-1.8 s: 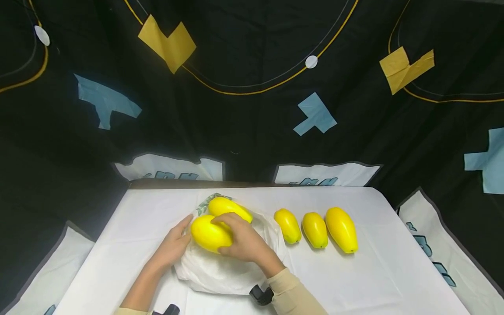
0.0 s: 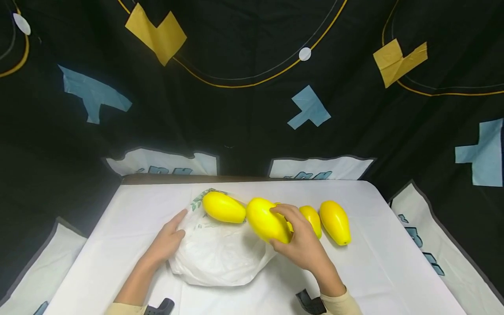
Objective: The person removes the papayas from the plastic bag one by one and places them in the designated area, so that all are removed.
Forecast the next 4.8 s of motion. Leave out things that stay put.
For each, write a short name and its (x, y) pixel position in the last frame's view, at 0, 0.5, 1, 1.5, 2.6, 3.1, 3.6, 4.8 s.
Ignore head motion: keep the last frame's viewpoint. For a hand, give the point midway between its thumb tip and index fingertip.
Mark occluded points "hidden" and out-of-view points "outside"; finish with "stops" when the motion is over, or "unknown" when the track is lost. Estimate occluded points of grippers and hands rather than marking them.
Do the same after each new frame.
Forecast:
large yellow papaya with green tip: (269, 222) (281, 230) (288, 245) (295, 257) (295, 258) (295, 263) stops
right hand: (265, 225) (277, 234) (284, 247) (289, 258) (283, 255) (269, 246) (250, 240) (221, 214)

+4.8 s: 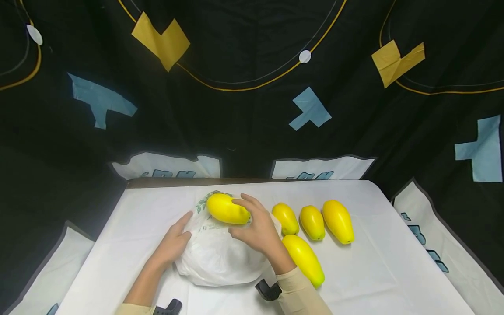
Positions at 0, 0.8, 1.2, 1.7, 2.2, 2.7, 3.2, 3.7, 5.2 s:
oblong yellow papaya: (228, 209) (226, 209) (225, 210) (224, 209) (226, 211) (233, 208) (247, 204) (267, 205) hidden
right hand: (226, 214) (222, 215) (221, 215) (221, 213) (222, 214) (231, 212) (245, 210) (264, 211) unknown

